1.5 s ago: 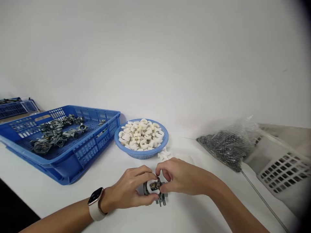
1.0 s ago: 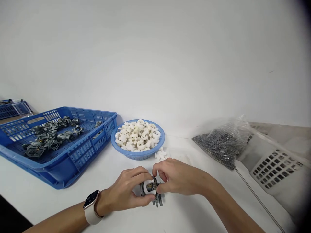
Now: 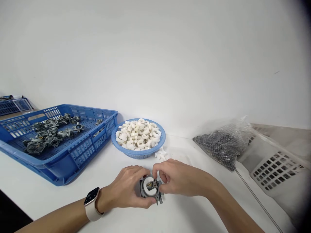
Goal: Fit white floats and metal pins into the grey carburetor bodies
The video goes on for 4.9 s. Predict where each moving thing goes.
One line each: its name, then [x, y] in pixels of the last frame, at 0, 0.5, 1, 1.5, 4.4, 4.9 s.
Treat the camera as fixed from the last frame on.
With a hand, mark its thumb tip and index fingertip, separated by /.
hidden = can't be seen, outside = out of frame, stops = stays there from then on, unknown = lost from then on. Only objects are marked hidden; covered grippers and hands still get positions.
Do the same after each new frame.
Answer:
left hand: [152, 201]/[151, 180] [153, 203]/[151, 181] [154, 204]/[151, 181] [154, 204]/[152, 181] [143, 175]/[141, 169] [145, 179]/[143, 173]

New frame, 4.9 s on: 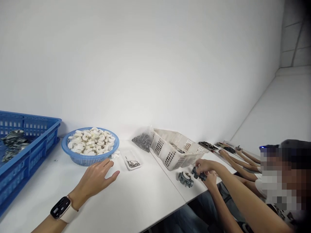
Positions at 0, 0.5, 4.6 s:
left hand: [116, 170]/[111, 169] [116, 170]/[112, 169] [91, 179]/[89, 174]

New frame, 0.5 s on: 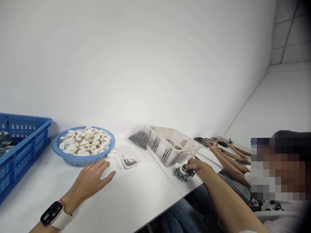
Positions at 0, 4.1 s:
left hand: [112, 170]/[108, 169] [85, 180]/[83, 175]

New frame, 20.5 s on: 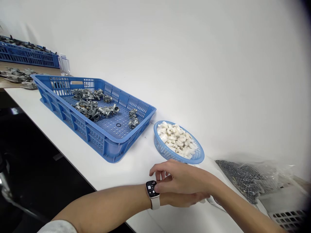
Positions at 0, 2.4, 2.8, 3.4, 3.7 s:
bare grey carburetor body: [133, 123] [133, 123] [132, 124] [133, 111] [202, 165]
right hand: [157, 190]/[151, 181] [130, 121]/[132, 123] [132, 129]/[131, 117] [136, 120]/[132, 107] [213, 176]/[206, 150]

